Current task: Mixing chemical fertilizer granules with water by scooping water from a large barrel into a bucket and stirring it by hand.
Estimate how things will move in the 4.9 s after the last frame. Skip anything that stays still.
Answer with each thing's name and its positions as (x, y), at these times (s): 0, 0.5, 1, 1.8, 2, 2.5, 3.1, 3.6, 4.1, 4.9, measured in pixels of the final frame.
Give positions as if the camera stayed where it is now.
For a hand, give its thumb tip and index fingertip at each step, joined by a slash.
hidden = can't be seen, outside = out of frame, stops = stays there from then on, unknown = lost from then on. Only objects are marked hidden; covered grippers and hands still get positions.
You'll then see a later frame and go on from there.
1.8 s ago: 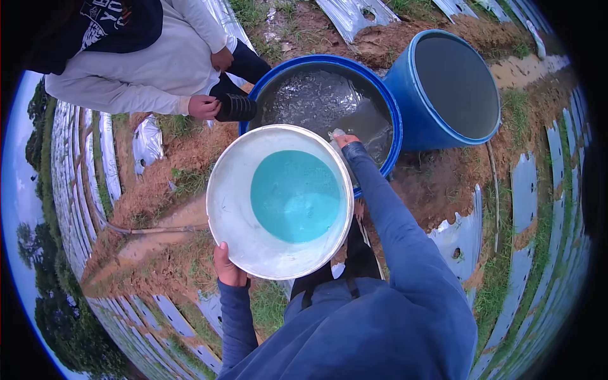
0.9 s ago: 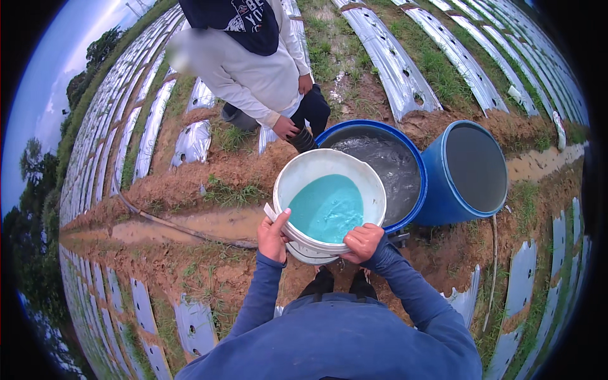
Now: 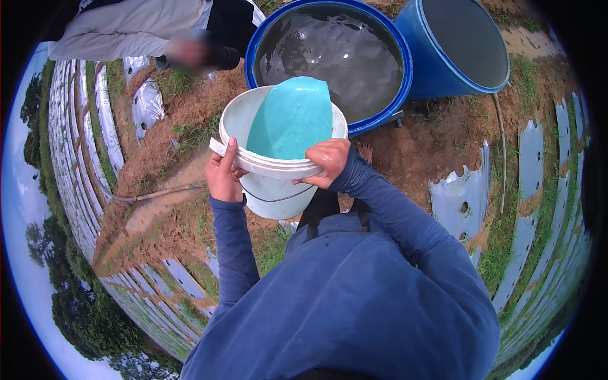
white plastic bucket: (282, 154) (284, 151) (287, 148) (296, 142) (297, 141) (300, 139) (302, 128) (308, 123) (311, 120) (297, 126)
left hand: (232, 141)/(234, 142) (232, 136)/(236, 140) (234, 131)/(236, 135) (243, 118)/(244, 124) (245, 116)/(245, 122) (250, 110)/(251, 116) (255, 106)/(256, 111) (261, 100)/(262, 106) (267, 94)/(267, 101) (240, 128)/(242, 131)
right hand: (301, 181)/(320, 163) (305, 177)/(320, 159) (305, 178)/(318, 157) (314, 167)/(328, 143) (314, 165)/(329, 140) (320, 162)/(342, 142) (322, 160)/(347, 141) (328, 154)/(352, 136) (330, 153)/(354, 136) (320, 179)/(333, 158)

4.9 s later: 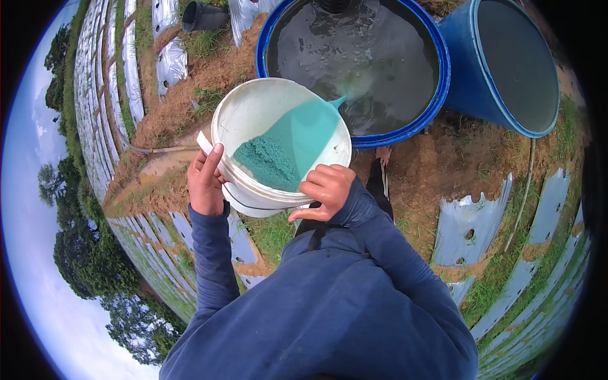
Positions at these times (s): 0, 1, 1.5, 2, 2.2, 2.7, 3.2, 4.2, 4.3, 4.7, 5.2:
white plastic bucket: (280, 148) (246, 184) (230, 191) (257, 190) (267, 178) (267, 163) (276, 164) (289, 152) (281, 149) (281, 147) (269, 170)
left hand: (217, 147)/(223, 144) (217, 213)/(213, 206) (185, 224)/(182, 214) (203, 211)/(199, 200) (203, 210)/(201, 196) (204, 182)/(208, 168) (213, 178)/(220, 167) (216, 180)/(224, 154) (210, 182)/(217, 155) (208, 175)/(217, 150) (213, 162)/(223, 157)
right hand: (295, 213)/(314, 192) (354, 93)/(355, 107) unknown

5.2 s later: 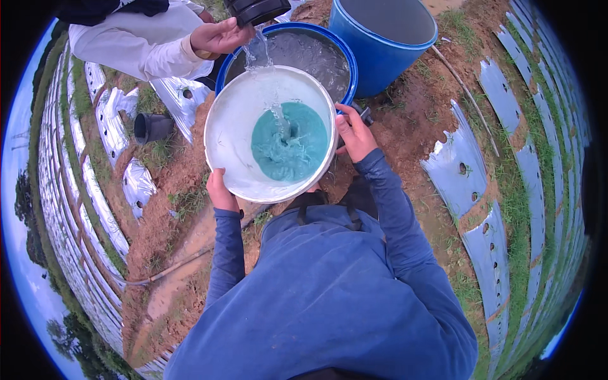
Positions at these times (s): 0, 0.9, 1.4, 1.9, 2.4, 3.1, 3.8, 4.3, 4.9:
right hand: (337, 119)/(339, 114) (327, 98)/(331, 96) (329, 104)/(332, 102) (328, 105)/(333, 103) (327, 106)/(334, 102) (327, 107)/(334, 104) (328, 99)/(333, 96) (317, 101)/(320, 99) (312, 99)/(317, 96)

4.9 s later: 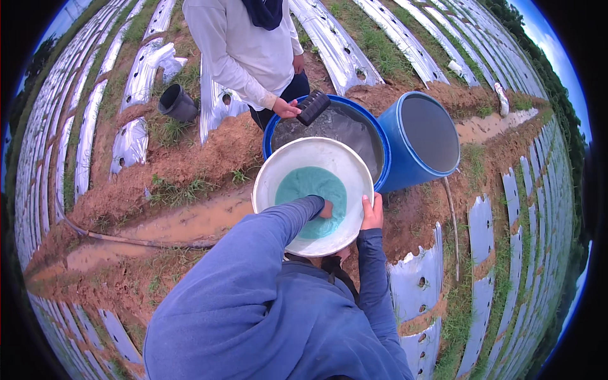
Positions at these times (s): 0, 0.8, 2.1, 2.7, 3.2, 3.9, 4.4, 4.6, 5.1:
white plastic bucket: (313, 197) (315, 201) (315, 200) (315, 196) (317, 195) (313, 198) (311, 199) (312, 197) (326, 201)
left hand: (321, 216)/(320, 214) (334, 212)/(338, 203) (319, 213)/(317, 207) (316, 204)/(312, 198) (330, 191)/(323, 182) (335, 198)/(329, 192) (323, 213)/(319, 206) (332, 196)/(326, 191) (325, 213)/(318, 204)
right hand: (365, 196)/(366, 194) (368, 172)/(368, 179) (363, 170)/(364, 176) (367, 168)/(366, 175) (368, 168)/(367, 175) (366, 168)/(365, 175) (364, 168)/(364, 178) (364, 166)/(364, 175) (368, 169)/(368, 177)

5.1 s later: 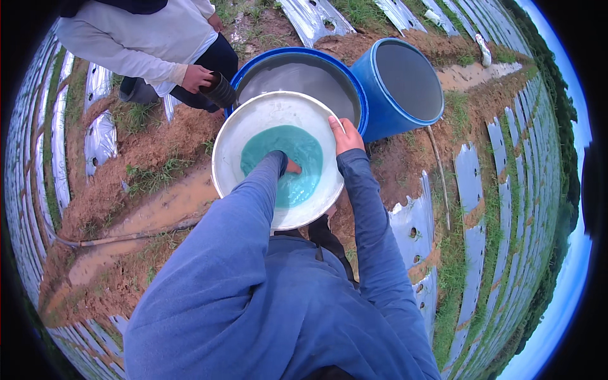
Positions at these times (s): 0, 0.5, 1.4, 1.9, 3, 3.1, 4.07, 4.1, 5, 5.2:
white plastic bucket: (278, 161) (271, 156) (264, 159) (264, 158) (265, 153) (264, 155) (258, 162) (260, 162) (331, 184) (340, 174)
left hand: (285, 171)/(277, 162) (270, 148)/(265, 141) (268, 143)/(267, 134) (253, 154)/(248, 153) (273, 149)/(268, 149) (280, 140)/(276, 139) (270, 148)/(263, 155) (266, 145)/(259, 151) (262, 163)/(265, 157) (311, 210)/(309, 194)
right hand: (319, 115)/(322, 123) (319, 114)/(324, 122) (311, 111)/(316, 119) (310, 111)/(314, 119) (310, 109)/(315, 116) (309, 108)/(313, 115) (304, 116)/(312, 121) (307, 118)/(315, 124) (389, 174)/(390, 177) (384, 165)/(388, 171)

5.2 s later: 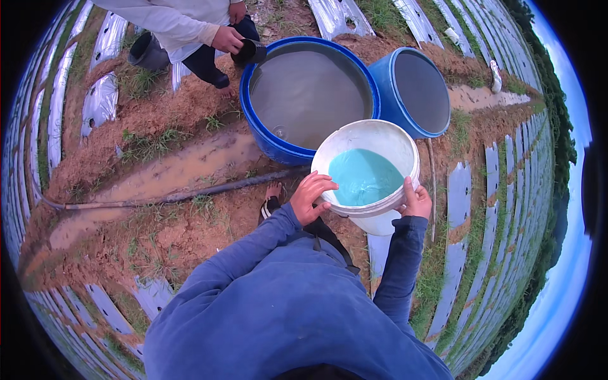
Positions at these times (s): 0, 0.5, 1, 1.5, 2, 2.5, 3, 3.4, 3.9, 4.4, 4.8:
white plastic bucket: (367, 176) (363, 159) (361, 159) (364, 157) (373, 150) (374, 146) (367, 145) (360, 144) (351, 151) stops
left hand: (333, 202)/(333, 187) (336, 173)/(325, 169) (331, 160)/(322, 159) (307, 136)/(306, 140) (302, 129)/(297, 135) (303, 130)/(297, 135) (298, 133)/(300, 129) (330, 143)/(329, 141) (313, 145)/(315, 146) (316, 150)/(316, 152) (309, 149)/(310, 151)
right hand: (407, 178)/(408, 185) (399, 147)/(400, 158) (394, 138)/(399, 147) (401, 144)/(404, 152) (408, 166)/(410, 169) (405, 167)/(407, 170) (402, 135)/(402, 139) (382, 118)/(386, 124) (370, 131)/(379, 138) (373, 137)/(382, 144) (363, 131)/(372, 136)

